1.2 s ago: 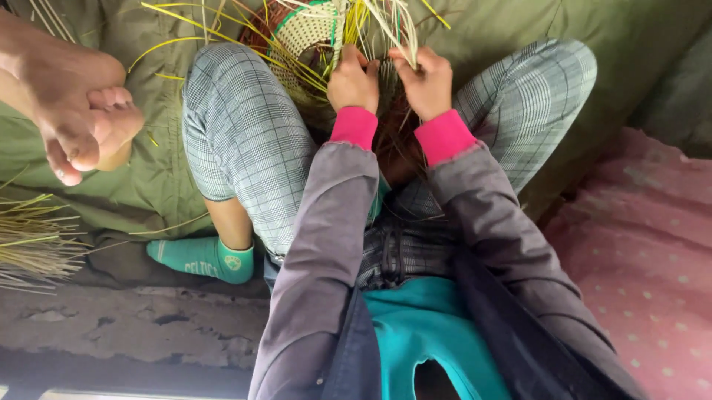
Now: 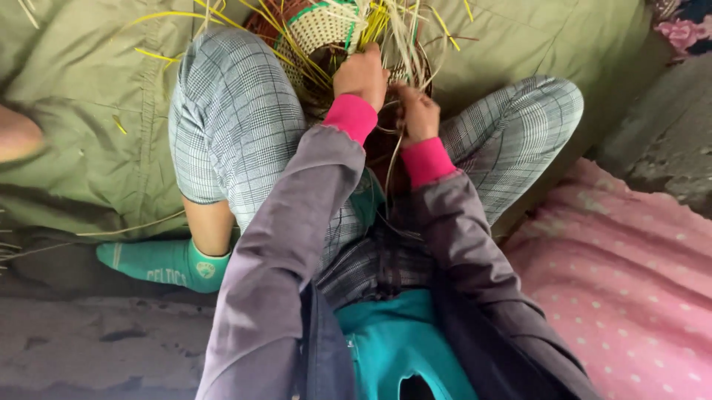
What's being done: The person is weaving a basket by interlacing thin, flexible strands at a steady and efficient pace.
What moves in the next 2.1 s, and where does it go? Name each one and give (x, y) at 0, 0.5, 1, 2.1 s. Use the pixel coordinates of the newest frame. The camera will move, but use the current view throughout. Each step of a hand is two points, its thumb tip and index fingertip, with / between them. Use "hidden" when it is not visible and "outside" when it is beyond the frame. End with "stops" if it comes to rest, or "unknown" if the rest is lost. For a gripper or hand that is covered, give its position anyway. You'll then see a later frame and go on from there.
bunch of pale weaving strands: (408, 61) (417, 51) (417, 28) (400, 8)
left hand: (383, 70)/(368, 57) (378, 63)/(373, 59) (371, 63)/(371, 57) (368, 61)/(371, 58)
right hand: (405, 83)/(396, 94) (411, 90)/(408, 66) (405, 58)/(410, 62) (398, 37)/(395, 26)

